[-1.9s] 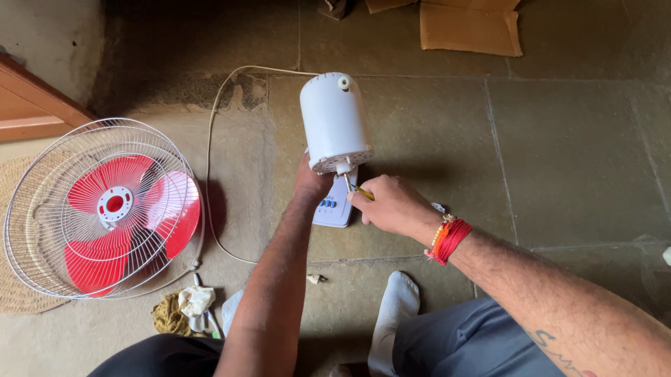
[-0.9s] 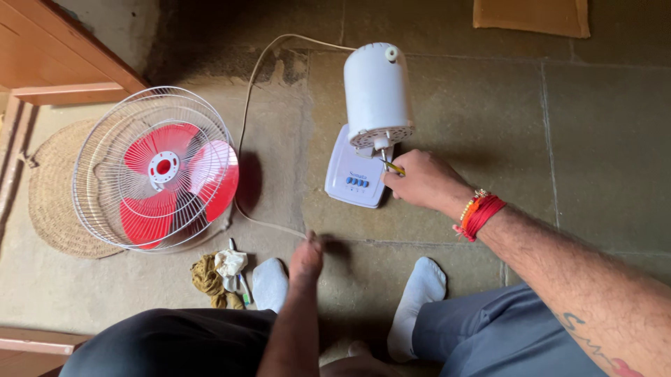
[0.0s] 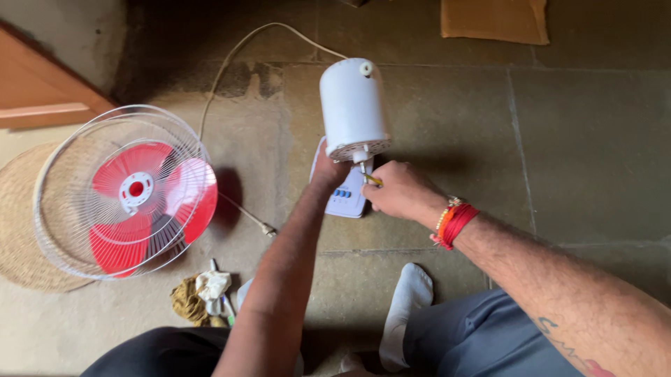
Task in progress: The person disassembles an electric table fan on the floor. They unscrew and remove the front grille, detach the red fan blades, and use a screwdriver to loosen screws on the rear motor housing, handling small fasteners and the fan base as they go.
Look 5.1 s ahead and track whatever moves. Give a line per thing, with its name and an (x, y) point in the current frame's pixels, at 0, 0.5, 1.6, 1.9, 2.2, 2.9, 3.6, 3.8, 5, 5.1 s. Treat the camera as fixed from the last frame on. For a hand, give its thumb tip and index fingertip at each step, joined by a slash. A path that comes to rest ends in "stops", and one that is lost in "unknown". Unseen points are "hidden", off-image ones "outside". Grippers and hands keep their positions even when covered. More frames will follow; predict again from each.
white table fan body with motor and base: (354, 120) (353, 120) (347, 207) (342, 209) stops
yellow-handled screwdriver: (372, 179) (378, 162) (357, 175) (351, 178) (346, 182) (359, 187) (364, 186) (367, 187) (376, 190) (375, 190)
left hand: (359, 151)/(355, 143) (353, 156)/(351, 146) (362, 238)/(348, 232) (358, 240)/(348, 237) (354, 239)/(345, 237) (357, 237)/(346, 234) (355, 238)/(342, 237) (353, 240)/(339, 236) (355, 240)/(336, 228) (355, 239)/(342, 230)
right hand: (364, 187)/(376, 199) (369, 176)/(373, 188) (353, 179)/(366, 180) (346, 182)/(358, 183) (342, 184)/(352, 185) (342, 181)/(358, 192) (348, 181)/(353, 196) (347, 183)/(352, 197) (371, 200)/(368, 197) (364, 200)/(368, 197)

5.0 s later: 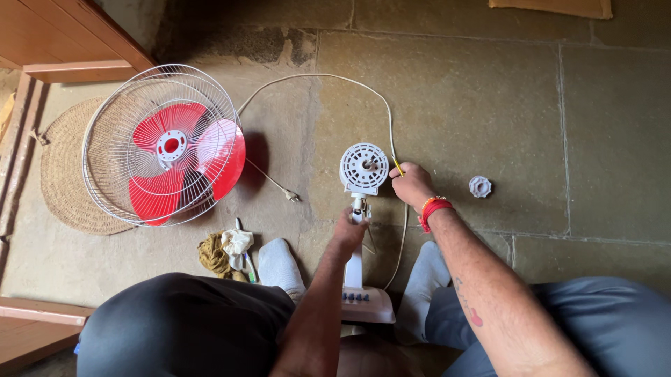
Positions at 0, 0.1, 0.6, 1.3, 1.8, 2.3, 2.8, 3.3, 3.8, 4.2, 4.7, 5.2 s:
yellow-handled screwdriver: (398, 167) (397, 167) (398, 157) (390, 163) (399, 151) (402, 164) (390, 167) (386, 168) (383, 167) (379, 167) hidden hidden
left hand: (373, 214)/(355, 202) (372, 214)/(360, 205) (368, 202)/(333, 179) (353, 196)/(333, 166) (363, 190)/(340, 160) (365, 187)/(351, 163) (369, 189)/(355, 165) stops
right hand: (393, 176)/(390, 173) (385, 175)/(390, 173) (397, 166)/(394, 153) (381, 172)/(377, 160) (395, 162)/(405, 148) (404, 165)/(404, 156) (381, 168)/(387, 164) (378, 168)/(384, 165) (375, 170)/(382, 166) (374, 171)/(379, 166) (375, 173)/(373, 170) (370, 171)/(379, 169)

